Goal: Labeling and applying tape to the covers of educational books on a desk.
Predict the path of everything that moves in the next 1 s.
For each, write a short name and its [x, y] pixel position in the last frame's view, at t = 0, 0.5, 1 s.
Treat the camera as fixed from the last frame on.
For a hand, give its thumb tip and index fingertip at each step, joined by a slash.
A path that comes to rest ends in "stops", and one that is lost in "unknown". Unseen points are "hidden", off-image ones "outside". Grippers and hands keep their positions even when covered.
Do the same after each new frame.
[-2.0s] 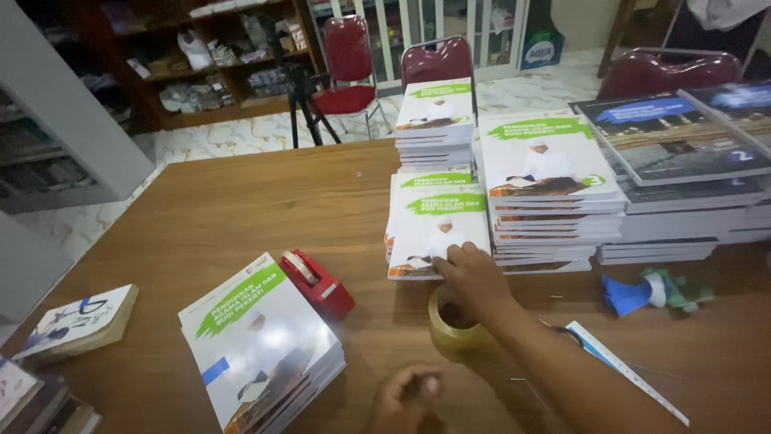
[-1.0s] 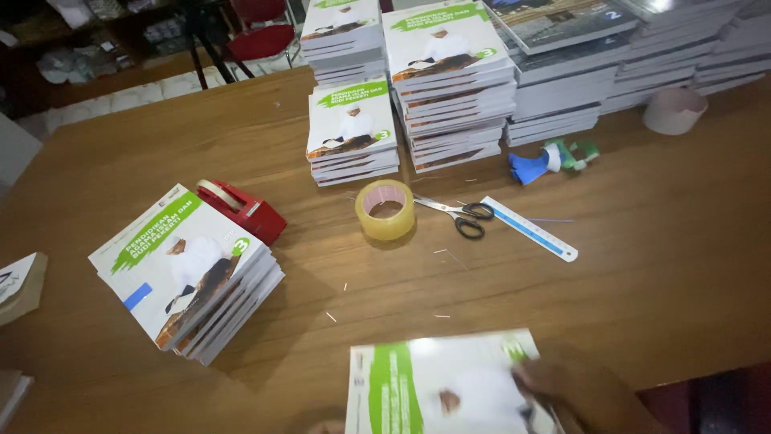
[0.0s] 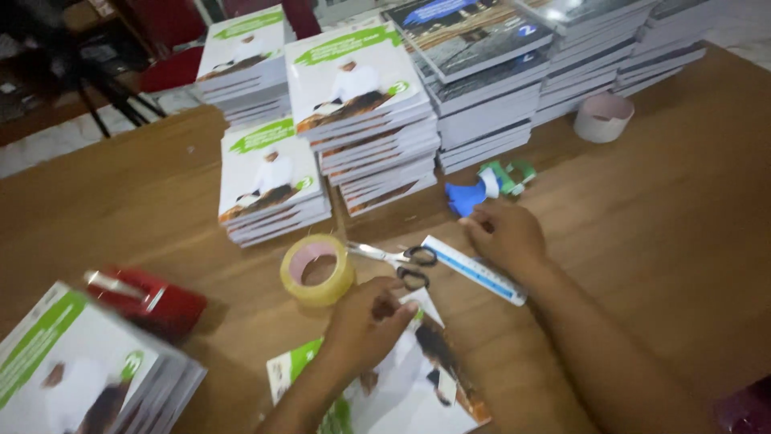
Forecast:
blue paper label strip: hidden [470, 205] [438, 221]
left hand: [410, 309]/[393, 312] [451, 250]/[449, 240] [432, 237]/[423, 233]
right hand: [467, 226]/[475, 223] [479, 224]/[484, 225] [458, 245]/[452, 237]

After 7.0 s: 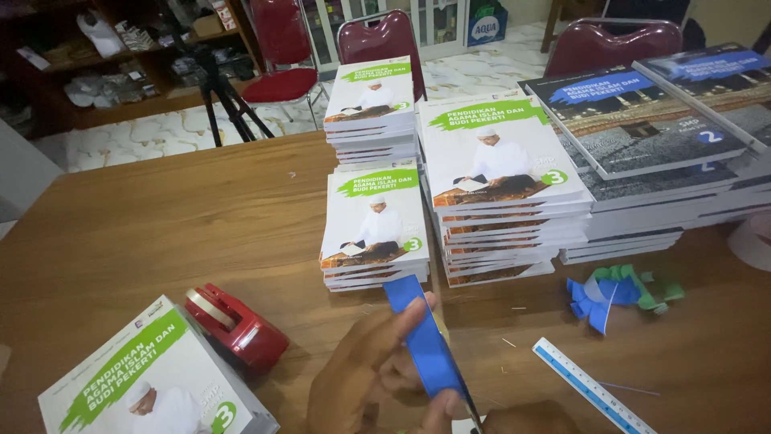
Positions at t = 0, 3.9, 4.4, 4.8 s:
blue paper label strip: [425, 341] [476, 368] [510, 392] [468, 385]
black-handled scissors: hidden [543, 366] [640, 342] [583, 367]
left hand: [460, 404]/[423, 306] [490, 424]/[478, 341] [486, 424]/[492, 339] [424, 359]/[409, 315]

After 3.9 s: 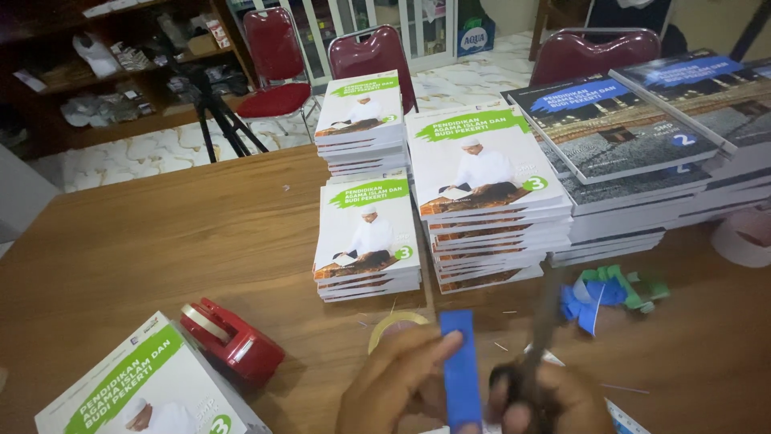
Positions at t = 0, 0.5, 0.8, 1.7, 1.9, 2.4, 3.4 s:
blue paper label strip: [460, 371] [495, 394] [454, 389] [448, 378] [434, 382] [438, 381] [424, 373]
black-handled scissors: [530, 368] [620, 341] [567, 367] [529, 378] [482, 365] [464, 397] [458, 401]
left hand: [474, 426]/[461, 345] [470, 426]/[475, 342] [410, 365]/[394, 322] [448, 381]/[422, 344] [431, 389]/[408, 345] [441, 391]/[425, 353] [424, 397]/[407, 347]
right hand: [501, 412]/[502, 406] [538, 381]/[549, 363] [493, 423]/[504, 414] outside/[482, 398] [467, 417]/[461, 402] outside/[460, 430] outside

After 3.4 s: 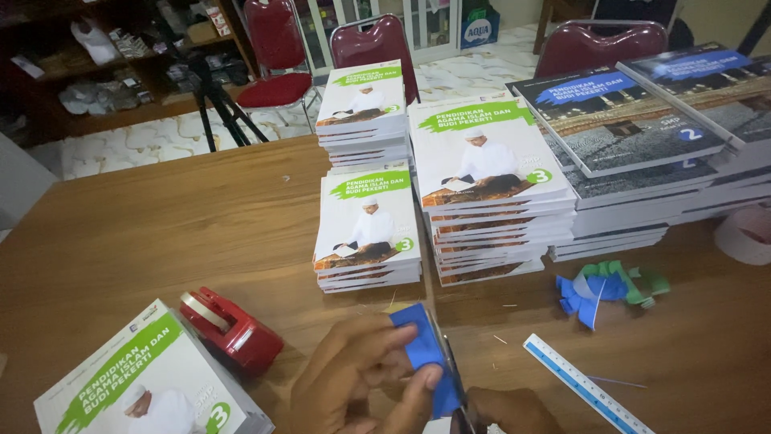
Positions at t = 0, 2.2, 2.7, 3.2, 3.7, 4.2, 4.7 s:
blue paper label strip: [428, 359] [445, 374] [458, 379] [461, 379] [459, 372] stops
black-handled scissors: [459, 392] hidden hidden [476, 373] [477, 378] [477, 378] [506, 376]
left hand: [428, 383]/[412, 333] [452, 393]/[428, 345] [466, 404]/[448, 356] [470, 401]/[448, 352] [464, 399]/[445, 341] stops

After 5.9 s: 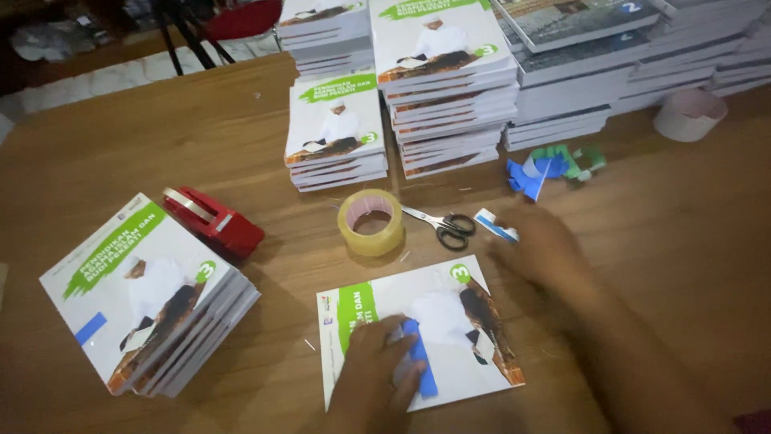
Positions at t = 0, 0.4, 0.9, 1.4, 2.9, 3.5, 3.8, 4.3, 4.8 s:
blue paper label strip: [419, 358] [420, 351] [433, 381] [449, 392] [448, 406] stops
white and blue ruler: [499, 228] [538, 261] [530, 322] [508, 374] [506, 380] [508, 382] [510, 383] [506, 327] [500, 322]
left hand: [423, 370]/[423, 341] [423, 366]/[418, 331] [435, 407]/[428, 363] [462, 427]/[448, 372] outside/[446, 382] stops
right hand: [490, 243]/[497, 223] [570, 291]/[583, 287] [572, 342]/[567, 308] [538, 402]/[524, 369] [536, 405]/[526, 377] [536, 406]/[528, 378] [535, 404]/[528, 375] [532, 363]/[529, 334] [523, 350]/[507, 313]

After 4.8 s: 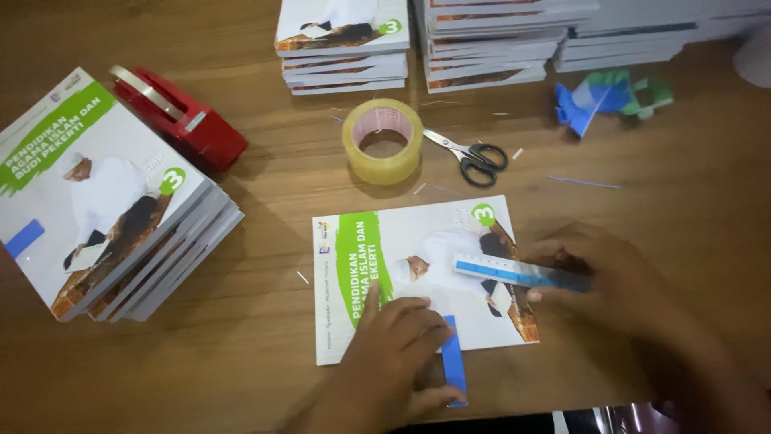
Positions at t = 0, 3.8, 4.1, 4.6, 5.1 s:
blue paper label strip: [453, 360] [432, 331] [438, 364] stops
left hand: [463, 404]/[453, 336] [418, 340]/[423, 331] [432, 383]/[437, 314] [451, 405]/[445, 340] [450, 406]/[443, 340]
right hand: [539, 303]/[525, 262] [296, 287]/[291, 271] [399, 343]/[398, 337] [472, 349]/[463, 348] [462, 347]/[443, 322]

